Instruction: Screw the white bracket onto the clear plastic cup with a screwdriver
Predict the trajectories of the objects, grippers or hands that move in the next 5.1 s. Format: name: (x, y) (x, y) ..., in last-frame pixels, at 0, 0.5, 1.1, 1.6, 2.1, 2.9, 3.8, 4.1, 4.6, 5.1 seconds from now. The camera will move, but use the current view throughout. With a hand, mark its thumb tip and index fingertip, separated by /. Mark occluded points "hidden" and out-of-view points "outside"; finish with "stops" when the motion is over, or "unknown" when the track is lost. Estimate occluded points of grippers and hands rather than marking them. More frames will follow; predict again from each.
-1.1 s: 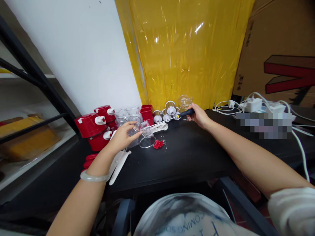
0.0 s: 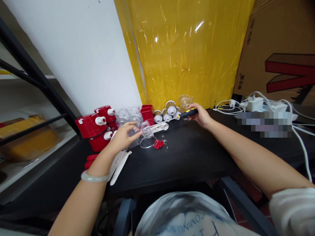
right hand: (191, 104)/(190, 108) (192, 112)/(191, 107) (186, 107)/(190, 108) (187, 104)/(190, 109) (190, 106)/(191, 107) (188, 106)/(191, 107) (191, 102)/(191, 108) (189, 108)/(191, 106) (186, 106)/(190, 109) (191, 111)/(191, 106)

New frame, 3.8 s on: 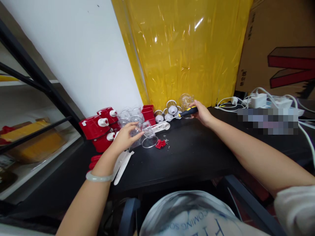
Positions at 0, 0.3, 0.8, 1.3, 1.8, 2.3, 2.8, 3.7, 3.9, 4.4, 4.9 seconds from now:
right hand: (191, 101)/(192, 106) (190, 107)/(192, 105) (187, 105)/(191, 108) (192, 110)/(192, 105) (191, 110)/(191, 105) (189, 102)/(191, 107) (191, 110)/(192, 105) (191, 102)/(191, 106) (188, 103)/(192, 108) (192, 101)/(191, 108) (191, 101)/(190, 108)

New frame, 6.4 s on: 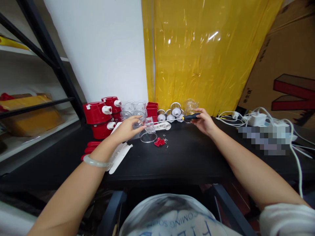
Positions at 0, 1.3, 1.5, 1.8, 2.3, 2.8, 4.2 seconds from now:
right hand: (195, 116)/(196, 111) (194, 116)/(196, 112) (194, 115)/(196, 112) (193, 110)/(194, 114) (197, 108)/(195, 113) (195, 116)/(196, 112) (194, 114)/(195, 111)

